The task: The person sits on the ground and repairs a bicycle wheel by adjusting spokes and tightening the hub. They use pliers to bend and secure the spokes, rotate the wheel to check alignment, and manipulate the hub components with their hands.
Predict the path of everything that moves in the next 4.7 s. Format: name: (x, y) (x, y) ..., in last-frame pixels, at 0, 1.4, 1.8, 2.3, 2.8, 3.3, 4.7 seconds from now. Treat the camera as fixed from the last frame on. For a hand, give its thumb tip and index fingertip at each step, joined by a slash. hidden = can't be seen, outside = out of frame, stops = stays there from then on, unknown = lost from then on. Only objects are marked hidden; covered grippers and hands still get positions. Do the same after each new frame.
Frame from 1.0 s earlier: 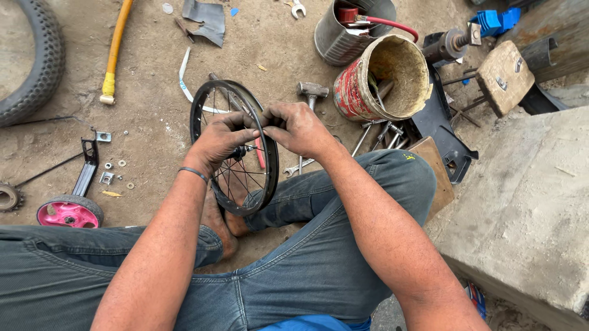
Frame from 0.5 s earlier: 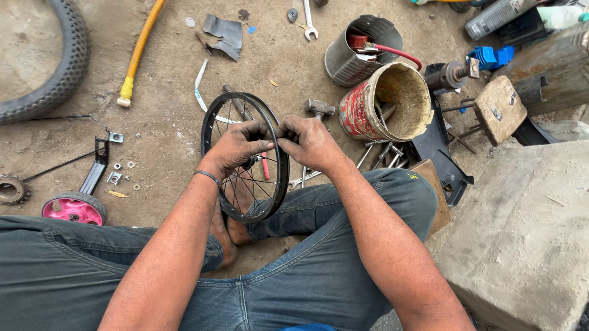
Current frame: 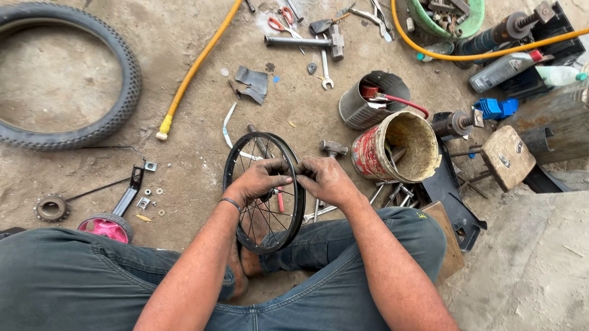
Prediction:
small black spoked bicycle wheel: (264, 192) (262, 194) (260, 195) (260, 196) (264, 189) (306, 175) (279, 190)
left hand: (292, 180)/(292, 176) (291, 175)/(293, 171) (292, 176)/(292, 174) (298, 179)/(301, 171) (289, 157)/(282, 153) (298, 161)/(292, 159) (319, 179)/(318, 175)
right hand: (298, 181)/(299, 173) (297, 177)/(297, 169) (297, 177)/(297, 169) (299, 179)/(300, 174) (310, 173)/(309, 170) (333, 168)/(333, 165) (323, 176)/(323, 174)

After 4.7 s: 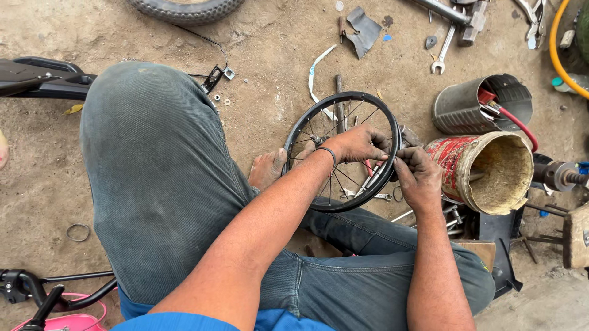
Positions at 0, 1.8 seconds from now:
right hand: (394, 159)/(396, 156) (549, 244)/(550, 242)

